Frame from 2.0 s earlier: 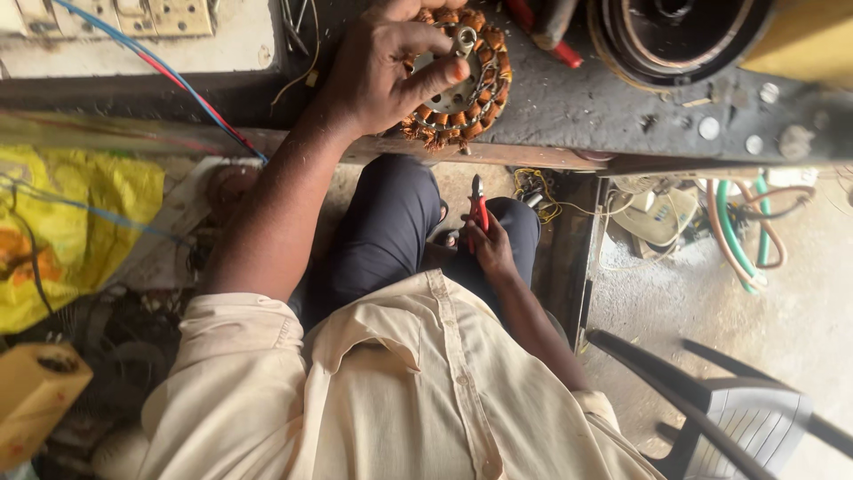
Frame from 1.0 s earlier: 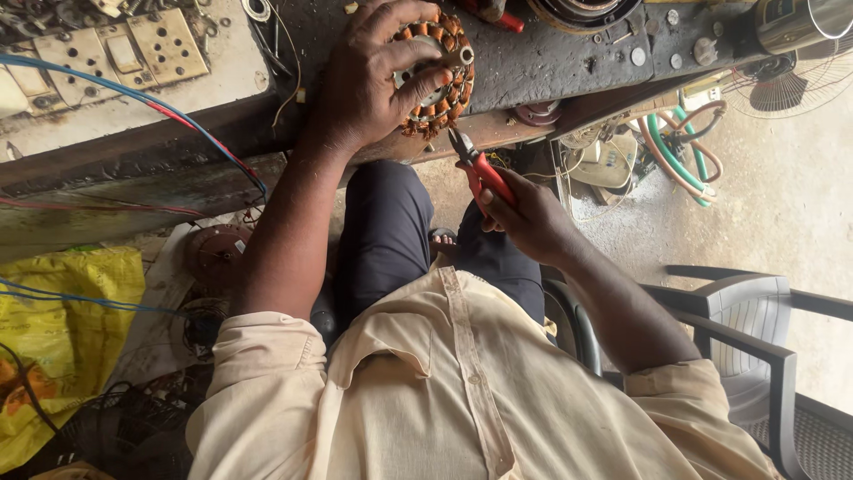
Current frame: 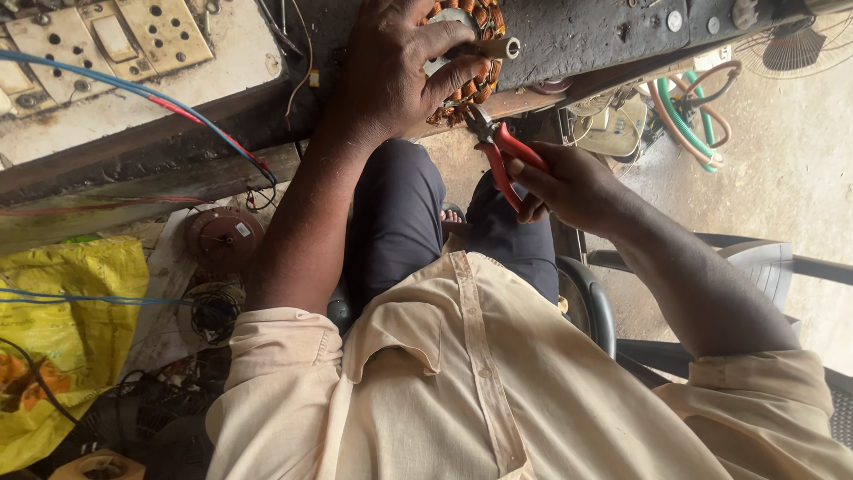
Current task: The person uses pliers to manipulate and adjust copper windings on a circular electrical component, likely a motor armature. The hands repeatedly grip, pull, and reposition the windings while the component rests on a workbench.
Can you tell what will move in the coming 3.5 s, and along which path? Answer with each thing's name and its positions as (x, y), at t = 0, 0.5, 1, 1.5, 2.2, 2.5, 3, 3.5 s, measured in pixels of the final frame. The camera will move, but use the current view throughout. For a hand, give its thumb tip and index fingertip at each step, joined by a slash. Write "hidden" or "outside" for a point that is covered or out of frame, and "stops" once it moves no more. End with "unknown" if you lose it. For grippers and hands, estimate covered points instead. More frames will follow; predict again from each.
red-handled cutting pliers: (498, 148) (494, 152) (491, 152) (496, 150) (492, 156) (487, 160) stops
round motor stator with copper windings: (450, 56) (454, 52) (457, 51) (462, 51) (470, 52) (475, 55) stops
left hand: (480, 68)/(463, 36) (483, 67)/(464, 39) (483, 68)/(467, 35) (483, 68)/(471, 31) (487, 73)/(474, 38) (489, 75)/(475, 44) stops
right hand: (515, 168)/(508, 168) (501, 169)/(486, 180) (505, 168)/(484, 180) (511, 165)/(489, 185) (491, 186)/(478, 182) (482, 186)/(469, 176) (474, 183)/(460, 169) (479, 185)/(463, 177)

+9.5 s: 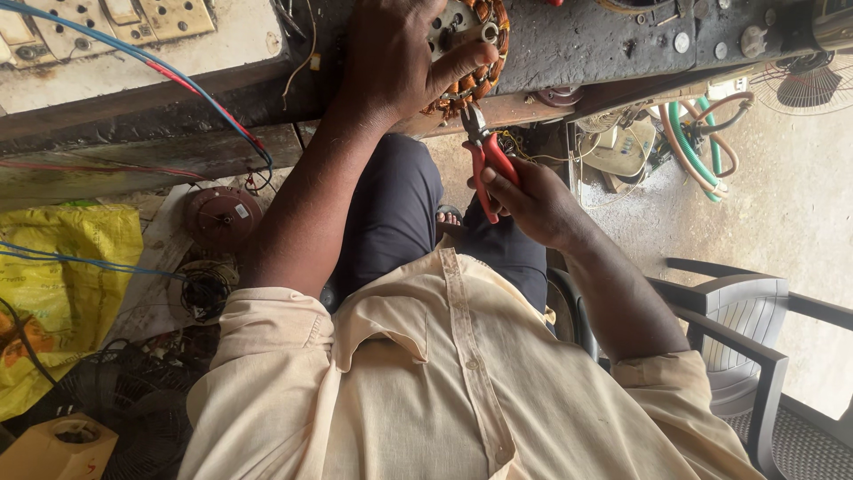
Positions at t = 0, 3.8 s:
red-handled cutting pliers: (485, 152) (486, 207)
left hand: (484, 65)/outside (466, 35)/(457, 11)
right hand: (486, 173)/(477, 178) (478, 236)/(471, 209)

